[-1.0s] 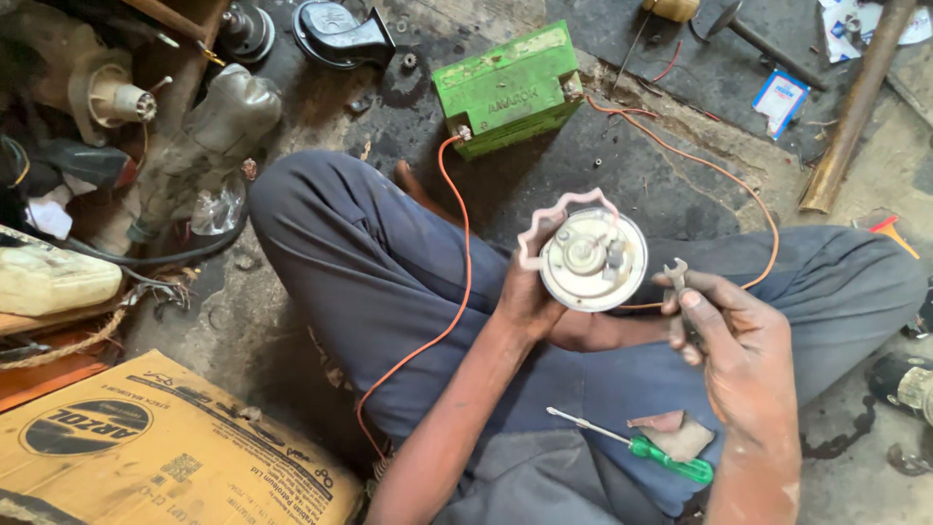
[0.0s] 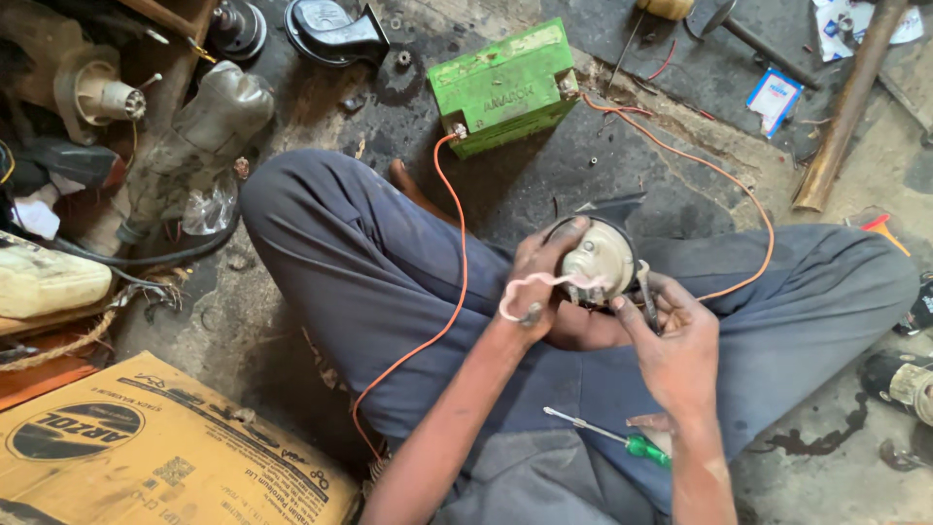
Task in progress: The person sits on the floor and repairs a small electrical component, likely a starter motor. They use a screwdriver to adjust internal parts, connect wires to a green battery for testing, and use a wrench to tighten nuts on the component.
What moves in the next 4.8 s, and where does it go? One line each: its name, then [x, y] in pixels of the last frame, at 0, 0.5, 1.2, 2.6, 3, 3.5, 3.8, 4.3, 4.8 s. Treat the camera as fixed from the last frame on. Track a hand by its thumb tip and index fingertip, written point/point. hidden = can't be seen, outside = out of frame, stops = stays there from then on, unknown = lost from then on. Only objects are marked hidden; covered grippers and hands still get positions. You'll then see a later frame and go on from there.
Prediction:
left hand: [576, 227]/[593, 233] [546, 221]/[580, 219] [571, 222]/[581, 233] [564, 223]/[571, 224] [568, 227]/[579, 234] [571, 229]/[579, 235] [572, 220]/[567, 217] [588, 211]/[579, 212] [592, 212]/[595, 209]
right hand: [624, 303]/[629, 283] [603, 318]/[594, 314] [608, 326]/[594, 310] [624, 328]/[611, 322] [606, 319]/[586, 313] [608, 309]/[622, 304] [608, 291]/[617, 283] [628, 281]/[635, 270] [633, 280]/[641, 267]

